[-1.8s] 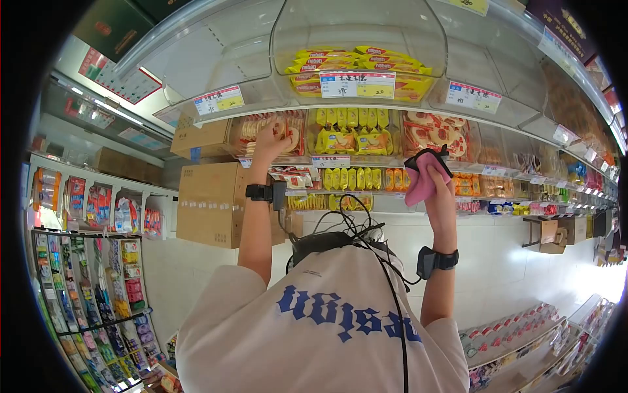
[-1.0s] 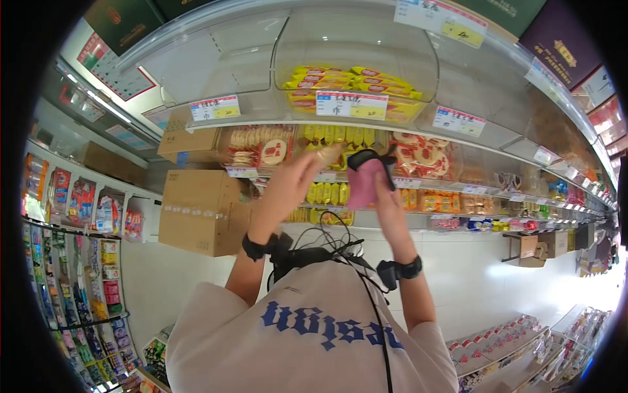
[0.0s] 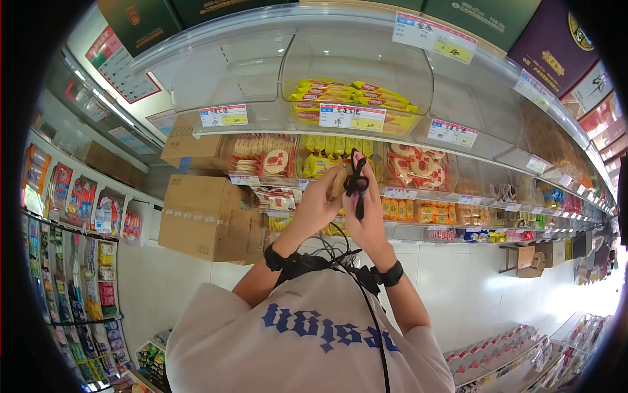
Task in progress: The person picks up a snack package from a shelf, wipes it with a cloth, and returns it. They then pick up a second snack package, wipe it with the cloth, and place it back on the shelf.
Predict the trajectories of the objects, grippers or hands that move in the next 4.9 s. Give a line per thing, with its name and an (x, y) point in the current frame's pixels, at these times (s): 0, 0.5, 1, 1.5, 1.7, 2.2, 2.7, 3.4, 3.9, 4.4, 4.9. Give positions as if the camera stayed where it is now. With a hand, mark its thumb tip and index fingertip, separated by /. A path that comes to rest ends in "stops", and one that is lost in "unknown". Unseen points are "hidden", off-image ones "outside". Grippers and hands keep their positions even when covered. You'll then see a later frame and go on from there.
pink cloth with black trim: (357, 183) (344, 194) (382, 195) (359, 187) (367, 198) (349, 192) (377, 197) (382, 203) (396, 199) (389, 210) (429, 166)
round rice cracker pack with red trim: (342, 184) (333, 190) (353, 182) (344, 177) (349, 178) (339, 175) (343, 183) (358, 177) (370, 203) (366, 206) (416, 158)
left hand: (348, 197)/(347, 171) (345, 204)/(347, 182) (357, 193)/(351, 171) (348, 175)/(352, 170) (341, 176)/(345, 176) (339, 174)/(345, 167) (331, 170)/(341, 175) (348, 184)/(352, 180) (361, 198)/(363, 195) (357, 190)/(358, 200) (293, 168)/(302, 172)
right hand: (348, 192)/(356, 170) (345, 205)/(344, 173) (384, 182)/(378, 180) (343, 201)/(355, 170) (352, 193)/(355, 188) (344, 204)/(348, 169) (364, 188)/(366, 190) (373, 188)/(373, 198) (384, 196)/(383, 197) (379, 220)/(381, 203) (419, 164)/(430, 160)

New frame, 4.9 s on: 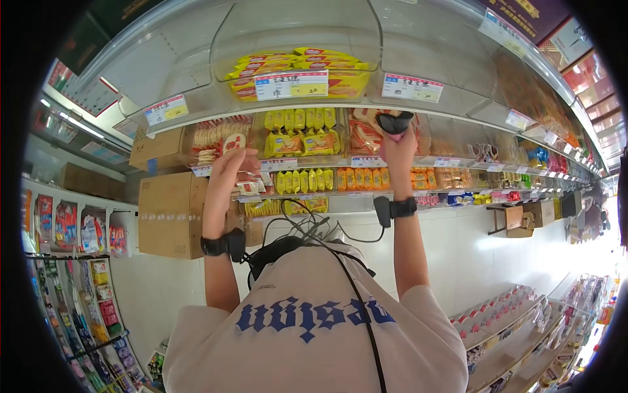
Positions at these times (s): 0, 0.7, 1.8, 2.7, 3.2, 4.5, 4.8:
pink cloth with black trim: (394, 129) (395, 157) (317, 161) (332, 155) (319, 160) (323, 177) (326, 176)
round rice cracker pack with red trim: (234, 143) (235, 144) (286, 158) (299, 146) (295, 160) (295, 159) (300, 156)
left hand: (242, 150)/(254, 153) (238, 145)/(226, 139) (292, 166)/(279, 155) (297, 151)/(285, 131) (295, 153)/(301, 148) (275, 144)/(286, 157) (269, 144)/(275, 141)
right hand: (383, 128)/(395, 122) (410, 146)/(403, 143) (317, 149)/(311, 145) (317, 156)/(319, 152) (324, 139)/(312, 146) (320, 157)/(320, 148) (325, 155)/(326, 147)

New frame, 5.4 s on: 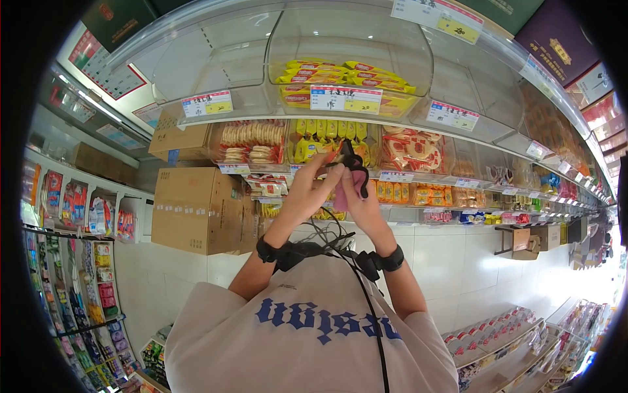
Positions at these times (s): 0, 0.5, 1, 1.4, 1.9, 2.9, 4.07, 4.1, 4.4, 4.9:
pink cloth with black trim: (351, 177) (359, 188) (368, 183) (365, 185) (376, 183) (364, 175) (431, 178) (430, 178) (425, 184) (420, 191)
round rice cracker pack with red trim: (334, 167) (334, 172) (329, 153) (340, 159) (343, 181) (335, 182) (415, 163) (417, 163) (436, 159) (436, 159)
left hand: (339, 169)/(334, 153) (326, 159)/(328, 162) (316, 150)/(314, 140) (333, 164)/(327, 149) (342, 172)/(336, 166) (352, 182)/(352, 179) (275, 142)/(282, 140) (271, 141)/(278, 139) (250, 146)/(256, 142) (270, 150)/(259, 142)
right hand: (340, 178)/(344, 160) (346, 178)/(344, 176) (369, 165)/(364, 163) (351, 172)/(353, 176) (360, 172)/(361, 172) (360, 181)/(367, 154) (438, 163)/(441, 161) (437, 164)/(439, 161) (429, 173)/(433, 169) (426, 181)/(430, 177)

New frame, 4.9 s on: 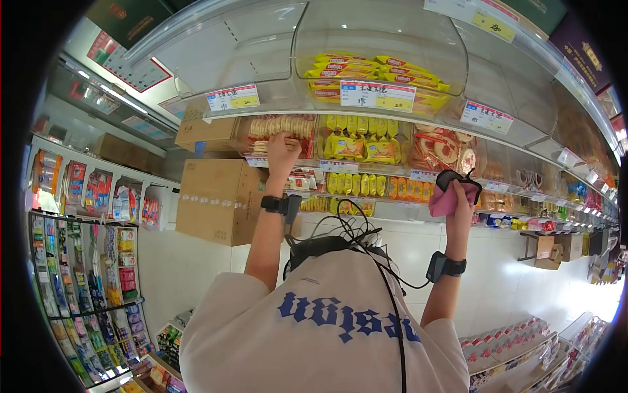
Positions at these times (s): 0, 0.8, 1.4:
left hand: (299, 144)/(288, 136) (307, 133)/(289, 108) (309, 131)/(291, 110)

